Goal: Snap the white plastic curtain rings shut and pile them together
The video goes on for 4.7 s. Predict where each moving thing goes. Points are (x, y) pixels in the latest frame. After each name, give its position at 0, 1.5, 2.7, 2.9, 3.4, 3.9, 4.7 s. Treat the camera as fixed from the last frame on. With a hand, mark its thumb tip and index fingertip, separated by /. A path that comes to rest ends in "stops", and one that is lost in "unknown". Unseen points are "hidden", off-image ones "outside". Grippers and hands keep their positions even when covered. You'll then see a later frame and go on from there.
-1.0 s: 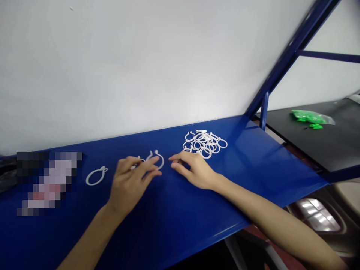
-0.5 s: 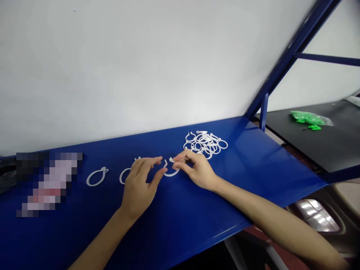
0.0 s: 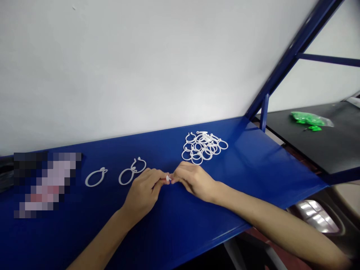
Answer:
white plastic curtain ring: (168, 178) (188, 144) hidden hidden hidden hidden hidden
white plastic curtain ring: (138, 165) (145, 163) (165, 171) (164, 170) (168, 176) (185, 146) hidden
white plastic curtain ring: (127, 176) (127, 176) (127, 176) (127, 176) (127, 176) (131, 172) (135, 168)
left hand: (163, 175)/(167, 182) (150, 162)/(150, 160) (161, 166)/(163, 164) (162, 166)/(164, 163) (165, 172)/(168, 174) (143, 165)/(155, 156) (134, 168)/(144, 162)
right hand: (176, 177)/(173, 186) (183, 144)/(181, 140) (168, 170)/(172, 164) (169, 169)/(173, 167) (172, 172)/(172, 177) (186, 147)/(187, 147) (211, 130)/(210, 133)

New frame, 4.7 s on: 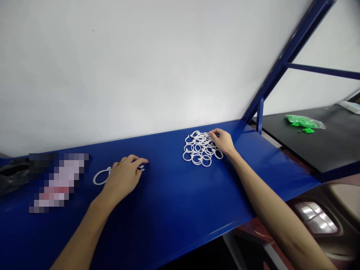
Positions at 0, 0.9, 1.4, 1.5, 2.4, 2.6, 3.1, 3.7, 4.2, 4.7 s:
white plastic curtain ring: (139, 168) (168, 173) (168, 172) (169, 173) (184, 156) hidden hidden hidden hidden hidden
white plastic curtain ring: (102, 177) (102, 177) (102, 177) (102, 177) (102, 177) (110, 175) (126, 171) (170, 171) (172, 175) hidden
left hand: (138, 168)/(147, 162) (165, 168)/(163, 170) (165, 168)/(161, 164) (164, 168)/(163, 165) (158, 165)/(159, 158) (123, 162)/(126, 153) (124, 163)/(127, 163) (166, 167)/(163, 165) (165, 171)/(166, 167) (166, 170)/(163, 159)
right hand: (210, 132)/(209, 135) (168, 176)/(166, 165) (172, 171)/(166, 169) (173, 172)/(166, 173) (185, 152)/(179, 148) (197, 141)/(197, 142) (196, 140)/(193, 139) (173, 171)/(169, 167) (175, 173)/(168, 172) (206, 140)/(202, 139)

